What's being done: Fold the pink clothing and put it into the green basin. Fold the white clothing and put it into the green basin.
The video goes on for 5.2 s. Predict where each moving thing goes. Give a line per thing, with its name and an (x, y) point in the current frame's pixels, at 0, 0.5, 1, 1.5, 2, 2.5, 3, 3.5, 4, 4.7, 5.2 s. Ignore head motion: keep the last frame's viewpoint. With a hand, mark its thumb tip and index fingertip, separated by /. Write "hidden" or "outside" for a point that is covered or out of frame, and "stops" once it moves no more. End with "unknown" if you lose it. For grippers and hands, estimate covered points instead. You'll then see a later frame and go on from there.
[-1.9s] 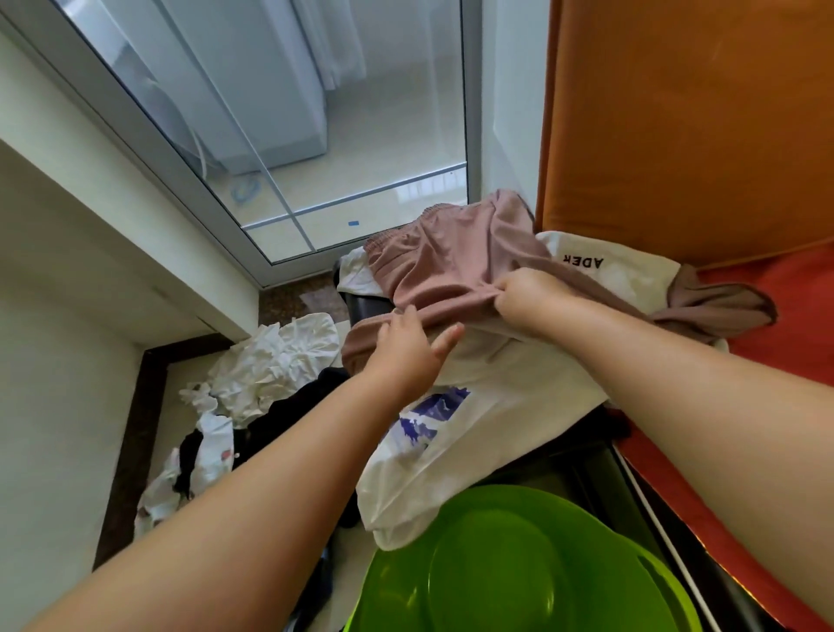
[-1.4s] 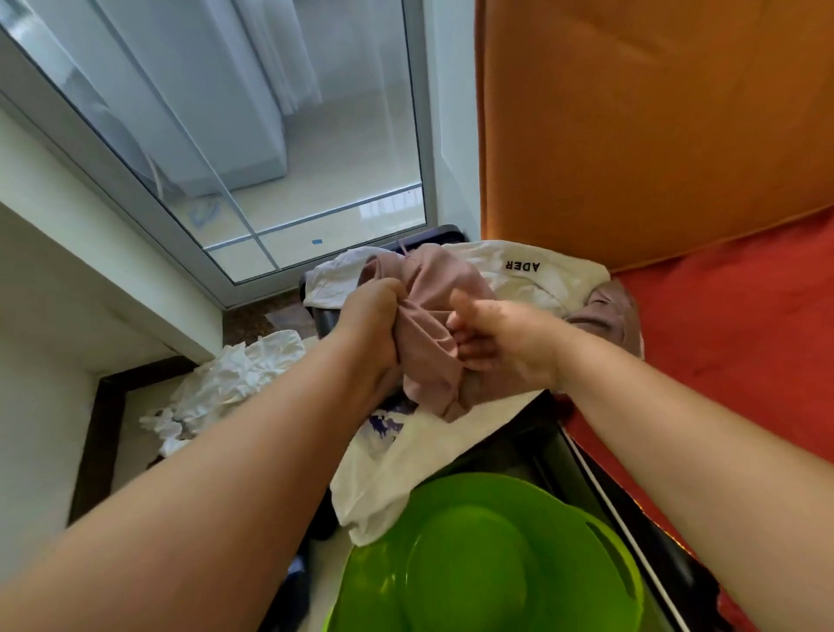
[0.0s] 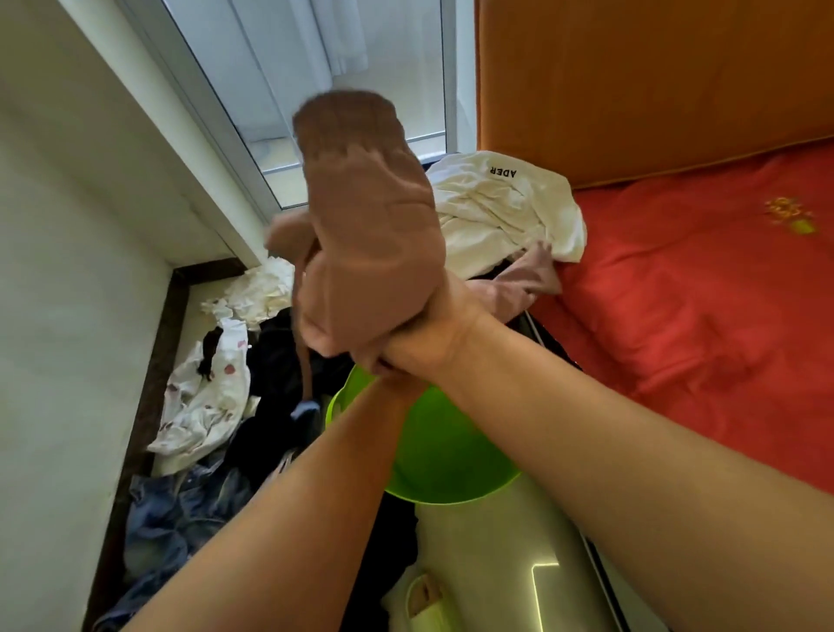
pink trousers: hidden hidden (486, 317) (445, 433) stops
white top with ADER lettering: (482, 193) (482, 193) (482, 193) (482, 193) (482, 193) (463, 187) (476, 188) (442, 176) (272, 239) (77, 438) (97, 439)

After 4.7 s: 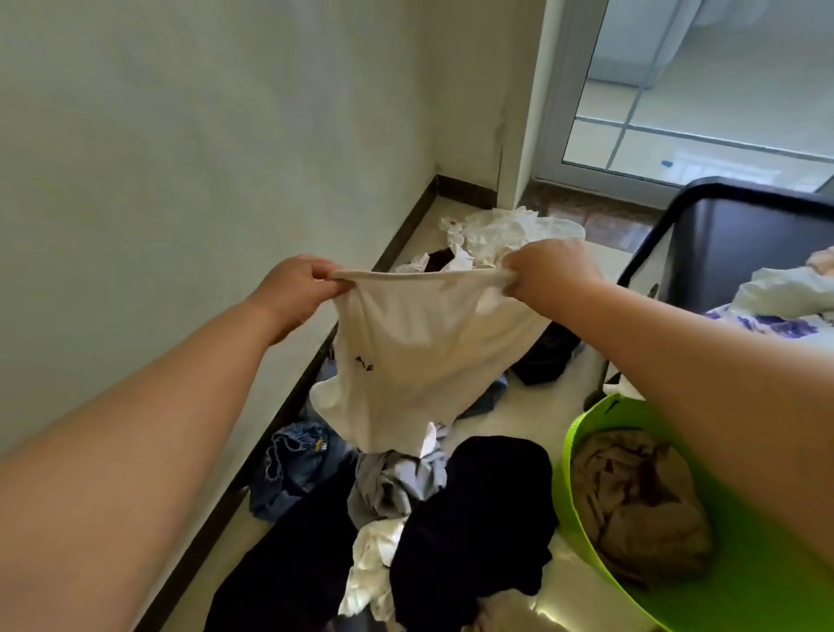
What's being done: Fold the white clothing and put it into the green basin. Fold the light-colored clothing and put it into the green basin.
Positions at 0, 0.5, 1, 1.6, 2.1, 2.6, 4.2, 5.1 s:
white top with ADER lettering: (417, 345) (424, 351) (406, 332) (421, 272) (442, 308) (460, 303) (683, 404) (623, 503)
left hand: (358, 278)/(357, 291) (346, 321)/(336, 310) (316, 301)/(326, 295) (368, 268)/(370, 242) (378, 257)/(369, 280) (453, 271)/(428, 269) (716, 429)/(727, 414) (818, 386)/(775, 328)
right hand: (505, 279)/(510, 273) (502, 276)/(514, 286) (467, 281)/(467, 279) (475, 253)/(461, 230) (490, 251)/(504, 248) (430, 255)/(433, 254) (806, 406)/(748, 402) outside

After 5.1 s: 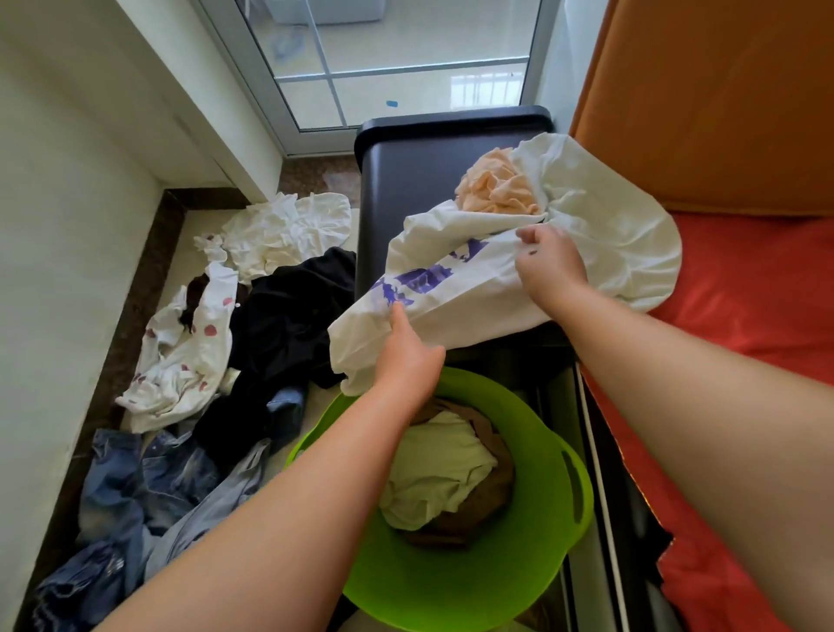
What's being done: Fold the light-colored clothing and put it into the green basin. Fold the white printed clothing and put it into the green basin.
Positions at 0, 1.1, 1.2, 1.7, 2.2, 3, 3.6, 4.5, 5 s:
peach garment: (498, 185) (331, 248) (303, 266) (289, 383) (294, 416) (449, 474) (454, 463) (440, 491) (440, 491)
white shirt with purple print: (508, 267) (508, 267) (508, 267) (508, 267) (508, 267) (508, 267) (508, 267) (525, 255) (523, 270)
left hand: (435, 344)/(394, 292) (290, 240)/(300, 252) (217, 260)/(243, 275) (181, 429)/(193, 423) (114, 419)/(119, 431) (414, 539)/(401, 561) (373, 510)/(386, 509) (408, 292)/(376, 259) (493, 410)/(500, 413)
right hand: (532, 255)/(518, 231) (327, 302)/(304, 342) (358, 264)/(310, 304) (222, 361)/(198, 389) (318, 364)/(307, 354) (562, 474)/(549, 469) (516, 439)/(507, 445) (544, 338)/(527, 320) (554, 283)/(537, 316)

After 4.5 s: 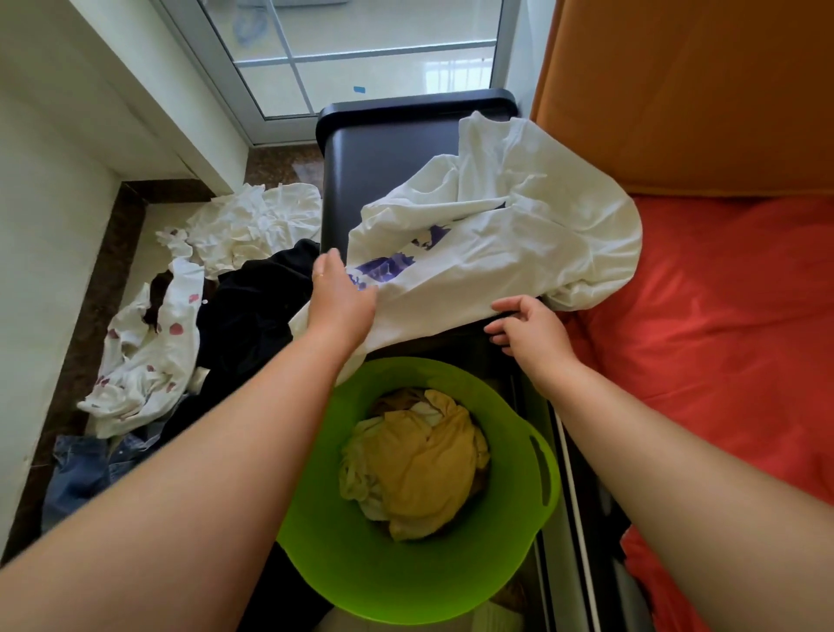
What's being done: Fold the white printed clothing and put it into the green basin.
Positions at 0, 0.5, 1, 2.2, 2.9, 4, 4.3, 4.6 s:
white shirt with purple print: (489, 241) (486, 257) (451, 291) (432, 357) (431, 471) (415, 455) (403, 463) (403, 463)
left hand: (370, 281)/(336, 249) (456, 399)/(462, 401) (390, 300)/(427, 344) (311, 386)/(307, 304) (392, 532)/(389, 509) (335, 462)/(312, 437) (320, 502)/(293, 467) (233, 555)/(246, 531)
right hand: (509, 324)/(492, 307) (517, 269)/(502, 302) (433, 420)/(444, 413) (391, 489)/(371, 491) (424, 434)/(414, 437) (438, 444)/(448, 408) (406, 470)/(402, 444) (318, 527)/(303, 518)

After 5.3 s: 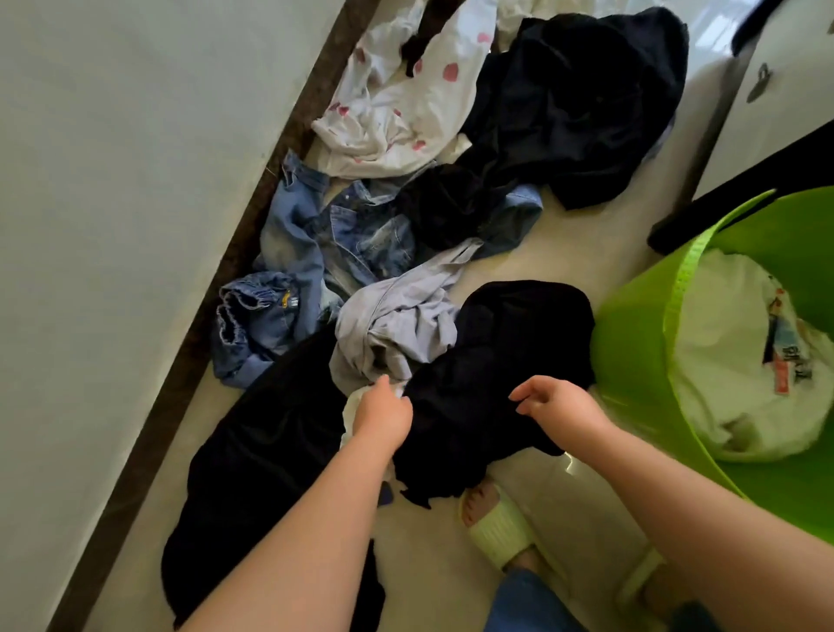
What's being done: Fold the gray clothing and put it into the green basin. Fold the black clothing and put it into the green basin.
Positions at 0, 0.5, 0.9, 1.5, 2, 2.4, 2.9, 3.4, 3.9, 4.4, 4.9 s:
gray garment: (397, 323) (401, 313) (433, 334) (564, 306) (538, 269) (537, 275) (652, 248) outside outside (709, 338) (709, 338)
left hand: (400, 393)/(386, 373) (383, 321)/(377, 315) (501, 374)/(510, 366) (505, 302)/(541, 303) (455, 142)/(479, 136) (561, 184)/(637, 189) (761, 108)/outside outside outside (701, 369)/(643, 339) (473, 395)/(451, 374)
right hand: (527, 401)/(512, 399) (497, 388)/(479, 382) (476, 324)/(466, 345) (670, 226)/(568, 284) (729, 452)/(726, 448) (610, 345)/(656, 146) (784, 218)/(755, 221) outside outside outside (593, 381)/(570, 370)

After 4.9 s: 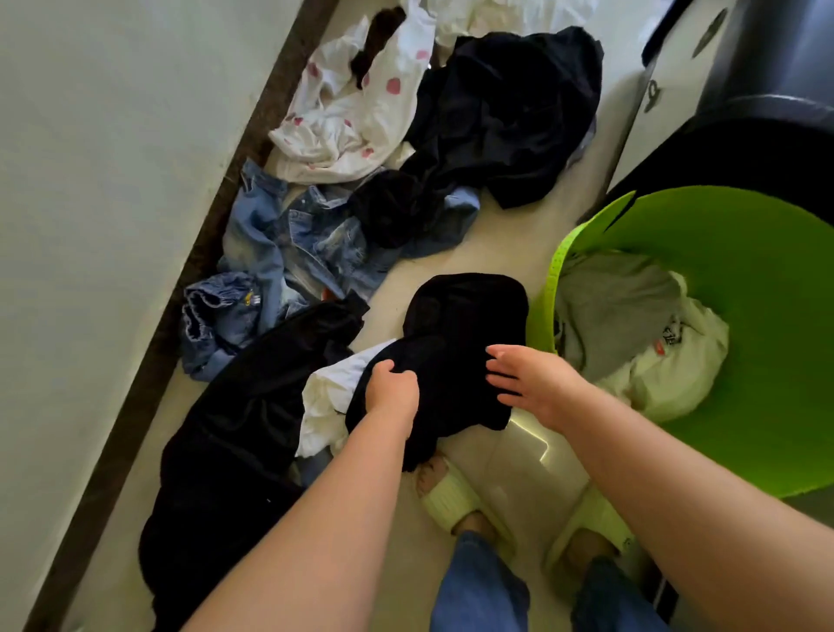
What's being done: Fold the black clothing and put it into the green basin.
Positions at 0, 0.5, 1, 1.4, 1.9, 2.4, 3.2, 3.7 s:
black garment: (450, 352) (439, 358) (436, 361) (443, 344) (437, 270) (447, 213) (508, 163) (567, 120)
left hand: (404, 374)/(388, 358) (389, 393)/(367, 375) (440, 384)/(445, 378) (443, 348)/(442, 360) (439, 309)/(415, 301) (377, 162)/(364, 200) (430, 172)/(461, 190) (534, 218)/(504, 215)
right hand: (499, 356)/(484, 348) (467, 389)/(460, 386) (451, 354)/(441, 380) (476, 286)/(436, 310) (435, 199)/(410, 197) (560, 40)/(552, 58) outside/(502, 26) outside

